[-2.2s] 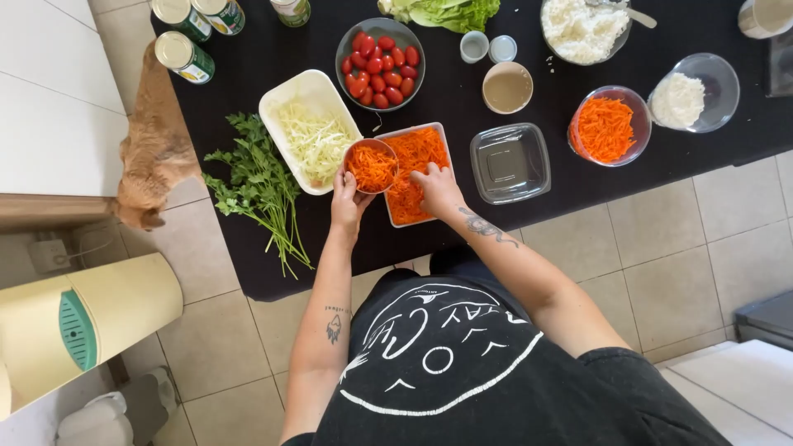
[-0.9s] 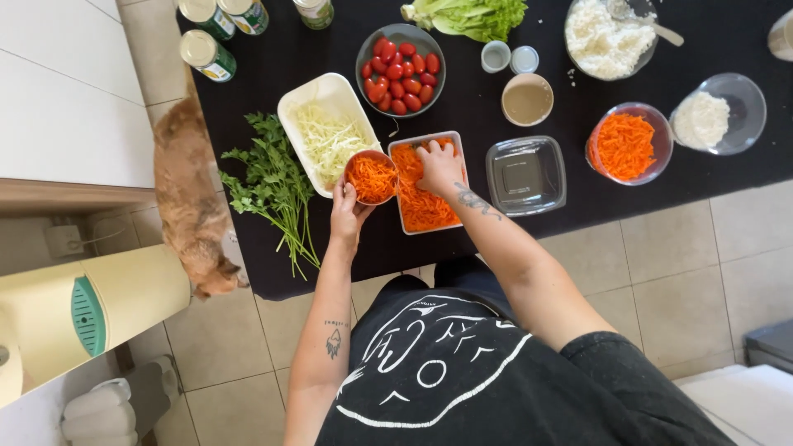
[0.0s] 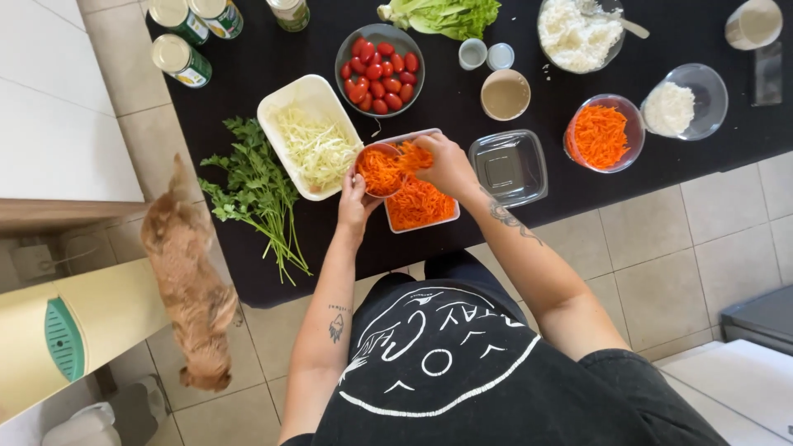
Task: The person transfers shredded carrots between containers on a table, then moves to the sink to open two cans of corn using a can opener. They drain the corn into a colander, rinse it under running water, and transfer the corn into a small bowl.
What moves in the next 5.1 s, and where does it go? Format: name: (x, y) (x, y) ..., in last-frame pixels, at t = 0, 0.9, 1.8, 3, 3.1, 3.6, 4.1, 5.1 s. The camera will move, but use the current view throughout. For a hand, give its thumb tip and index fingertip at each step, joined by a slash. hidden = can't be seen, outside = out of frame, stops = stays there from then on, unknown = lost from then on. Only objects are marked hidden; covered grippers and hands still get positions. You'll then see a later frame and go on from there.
small terracotta-colored bowl: (379, 171) (402, 167) (390, 166) (402, 167) (400, 169) (384, 176) (374, 177) (371, 182)
left hand: (358, 169)/(356, 161) (382, 162)/(381, 153) (369, 165)/(366, 156) (382, 165)/(379, 156) (381, 168)/(379, 160) (361, 176)/(359, 167) (352, 177)/(351, 168) (349, 186)/(347, 175)
right hand: (417, 175)/(413, 146) (419, 184)/(399, 150) (437, 173)/(416, 158) (411, 185)/(397, 168) (411, 183)/(399, 164) (420, 178)/(424, 177) (418, 178)/(419, 176) (423, 180)/(412, 168)

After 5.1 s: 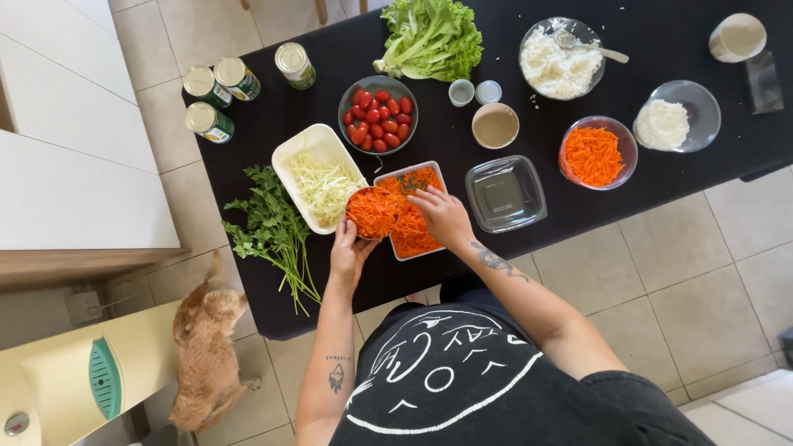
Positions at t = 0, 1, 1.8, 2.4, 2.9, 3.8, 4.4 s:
small terracotta-colored bowl: (370, 213) (672, 188) (719, 101) (788, 107) (706, 145) (653, 167) (656, 159)
left hand: (350, 218)/(350, 208) (660, 174)/(651, 166) (682, 175)/(662, 177) (739, 154)/(714, 152) (709, 125)/(666, 129) (647, 150)/(620, 151) (650, 142)/(625, 143)
right hand: (420, 208)/(409, 198) (695, 203)/(687, 184) (713, 127)/(713, 104) outside (753, 134)/(743, 122) (698, 131)/(697, 106) (690, 113)/(676, 109)

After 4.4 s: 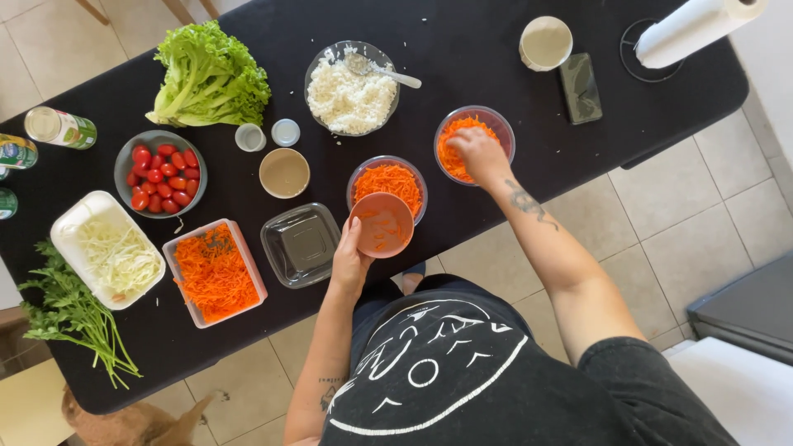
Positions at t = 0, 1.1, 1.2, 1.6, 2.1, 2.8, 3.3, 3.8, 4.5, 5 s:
small terracotta-colored bowl: (380, 225) (368, 224) (370, 222) (373, 218) (371, 220) (364, 226) (359, 227) (364, 227) (361, 224) (350, 226)
left hand: (354, 216)/(358, 206) (342, 215)/(344, 206) (343, 214)/(346, 204) (346, 210)/(348, 200) (344, 211)/(347, 202) (337, 218)/(339, 208) (331, 221)/(334, 211) (338, 218)/(340, 208) (334, 217)/(337, 206) (323, 221)/(326, 209)
right hand: (462, 149)/(448, 144) (458, 135)/(451, 125) (463, 138)/(456, 125) (472, 176)/(462, 173) (499, 156)/(487, 161) (484, 151)/(476, 147) (467, 152)/(448, 145) (454, 158)/(446, 151) (493, 170)/(488, 168) (461, 158)/(463, 128)

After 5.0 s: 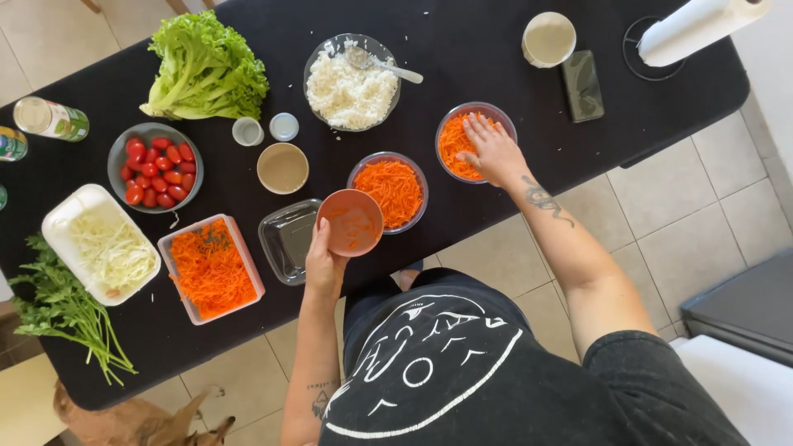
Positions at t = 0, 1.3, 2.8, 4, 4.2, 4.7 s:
small terracotta-colored bowl: (349, 223) (316, 245) (289, 283) (111, 286) (128, 284) (144, 292)
left hand: (322, 217)/(325, 205) (285, 247)/(293, 233) (241, 294)/(268, 269) (99, 297)/(91, 272) (111, 297)/(106, 275) (109, 298)/(117, 279)
right hand: (462, 155)/(464, 124) (372, 229)/(363, 201) (369, 212)/(372, 179) (141, 332)/(126, 287) (156, 311)/(133, 285) (165, 326)/(166, 312)

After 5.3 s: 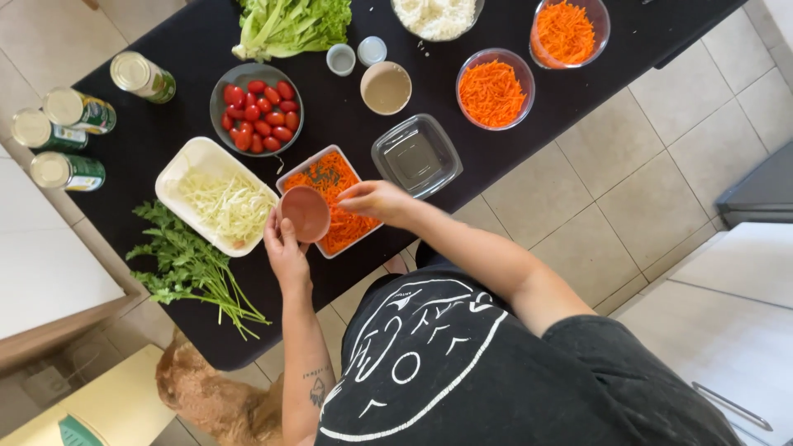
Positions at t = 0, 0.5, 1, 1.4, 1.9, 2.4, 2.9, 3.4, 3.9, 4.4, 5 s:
small terracotta-colored bowl: (304, 214) (304, 206) (315, 201) (319, 196) (310, 200) (312, 193) (287, 231) (292, 271) stops
left hand: (284, 217)/(272, 209) (284, 207)/(273, 201) (297, 203)/(281, 195) (299, 204)/(282, 190) (295, 210)/(276, 197) (309, 213)/(275, 193) (269, 246)/(250, 240) (267, 293)/(268, 290) (282, 294)/(271, 286) (321, 216)/(311, 197) (696, 181)/(697, 176)
right hand: (339, 205)/(339, 193) (492, 97)/(493, 74) (516, 89)/(496, 70) (369, 203)/(338, 199) (337, 213)/(296, 198) (348, 227)/(323, 223) (351, 211)/(330, 214) (341, 220)/(338, 223) (319, 226)/(325, 222) (418, 242)/(395, 229) (783, 203)/(783, 188)

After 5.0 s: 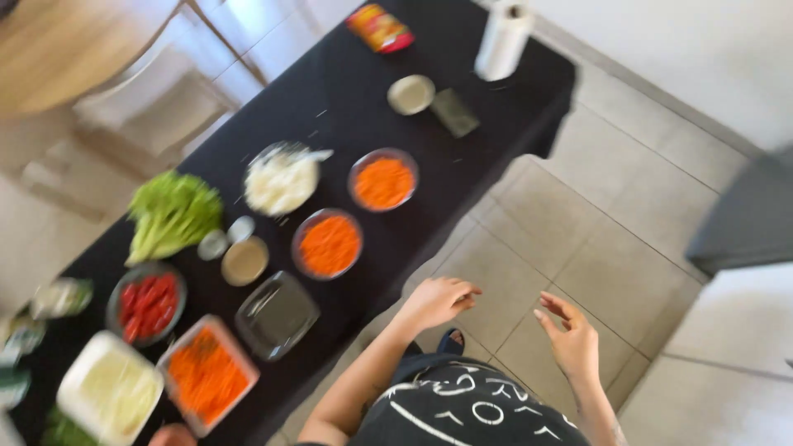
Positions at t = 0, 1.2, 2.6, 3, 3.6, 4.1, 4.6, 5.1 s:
left hand: (470, 302)/(476, 295) outside (695, 296)/(680, 282) outside/(620, 441) outside outside outside outside
right hand: (537, 313)/(540, 296) outside (661, 256)/(653, 265) (518, 441)/(514, 445) outside outside outside outside

